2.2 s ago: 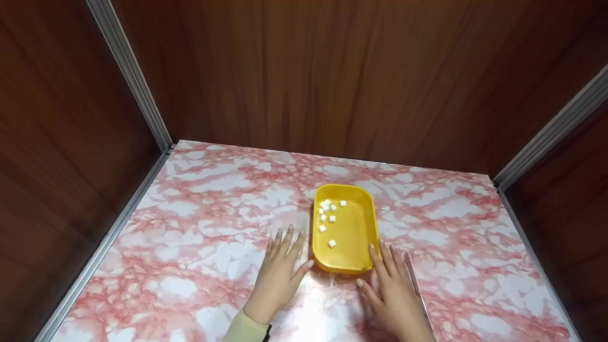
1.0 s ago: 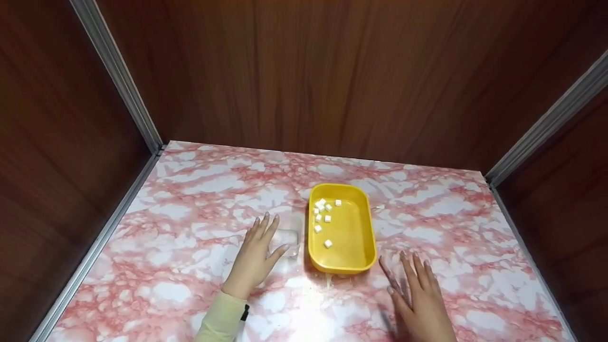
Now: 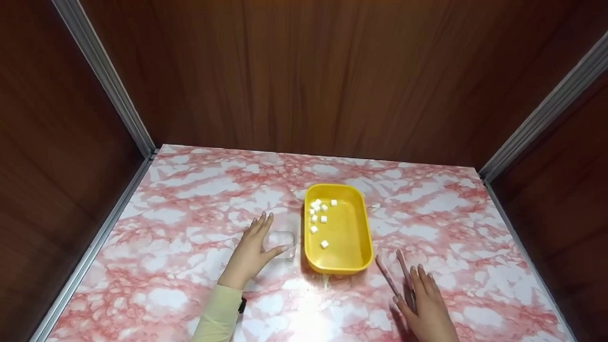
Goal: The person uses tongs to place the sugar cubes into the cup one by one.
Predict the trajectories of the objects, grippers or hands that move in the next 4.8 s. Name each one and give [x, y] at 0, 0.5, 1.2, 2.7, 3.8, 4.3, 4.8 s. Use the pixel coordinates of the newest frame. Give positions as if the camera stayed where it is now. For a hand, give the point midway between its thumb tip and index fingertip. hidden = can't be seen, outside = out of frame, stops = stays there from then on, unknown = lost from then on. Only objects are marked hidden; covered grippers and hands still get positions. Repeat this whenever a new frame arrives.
pink-tipped metal tongs: [401, 286] [400, 286] [401, 286] [402, 278] [420, 271] [420, 268] [427, 264]
right hand: [407, 278] [406, 284] [404, 283] [411, 274] [434, 264] [437, 267] [442, 258]

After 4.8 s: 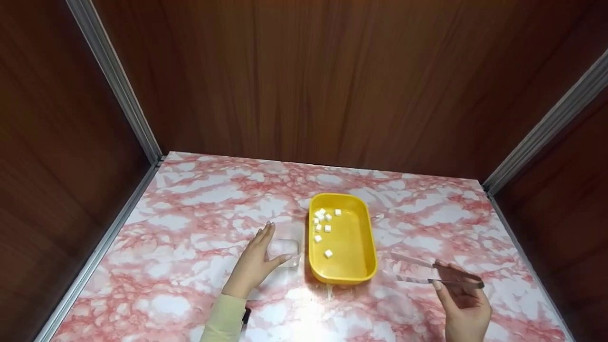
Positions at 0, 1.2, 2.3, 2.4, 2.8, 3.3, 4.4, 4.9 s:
pink-tipped metal tongs: [434, 273] [410, 268] [393, 268] [391, 269] [388, 264] [383, 256] [375, 246] [373, 232]
right hand: [447, 269] [420, 255] [405, 250] [402, 250] [395, 247] [392, 240] [383, 232] [379, 220]

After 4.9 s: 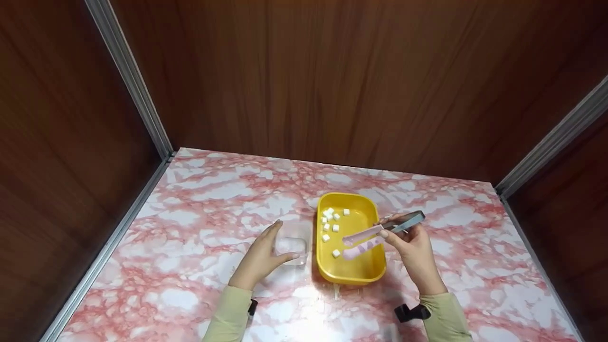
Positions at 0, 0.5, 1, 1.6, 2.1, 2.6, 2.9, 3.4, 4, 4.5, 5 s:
pink-tipped metal tongs: [383, 233] [373, 227] [365, 225] [358, 225] [354, 219] [349, 223] [347, 228] stops
right hand: [389, 221] [379, 216] [368, 215] [362, 217] [356, 211] [350, 214] [347, 219] [345, 223] [343, 228] stops

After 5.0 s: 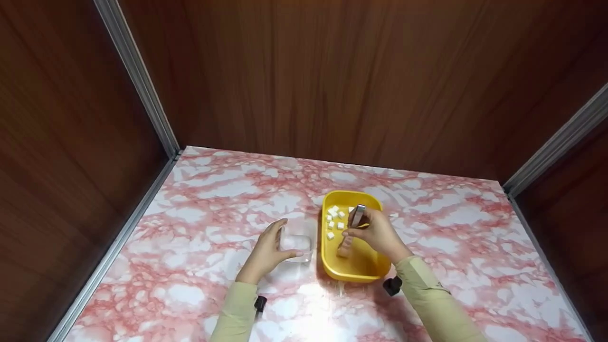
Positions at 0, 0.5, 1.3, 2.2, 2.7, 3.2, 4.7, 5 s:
pink-tipped metal tongs: [352, 229] [362, 226] [372, 221] [374, 212] [365, 205] [349, 207] [324, 214] [324, 215]
white sugar cube: hidden [345, 249] [347, 241] [343, 230] [331, 222] [315, 224] [299, 233] hidden
right hand: [351, 226] [362, 221] [374, 215] [378, 204] [371, 196] [354, 197] [329, 208] [328, 210]

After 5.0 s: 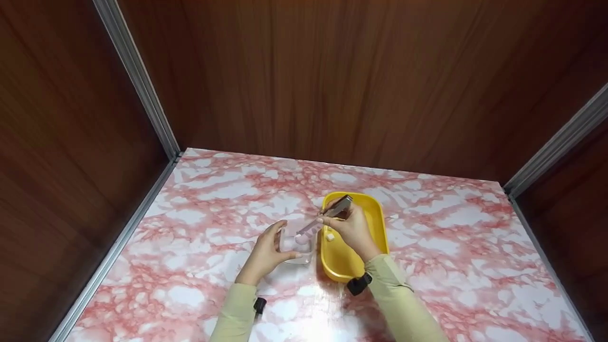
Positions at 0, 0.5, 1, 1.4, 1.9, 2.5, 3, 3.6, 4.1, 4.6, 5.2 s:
pink-tipped metal tongs: [323, 217] [324, 215] [336, 210] [352, 208] [364, 205] [370, 200] [371, 197] [368, 195] [367, 197] stops
right hand: [327, 211] [328, 211] [340, 203] [357, 198] [370, 195] [377, 191] [377, 189] [374, 187] [372, 189] stops

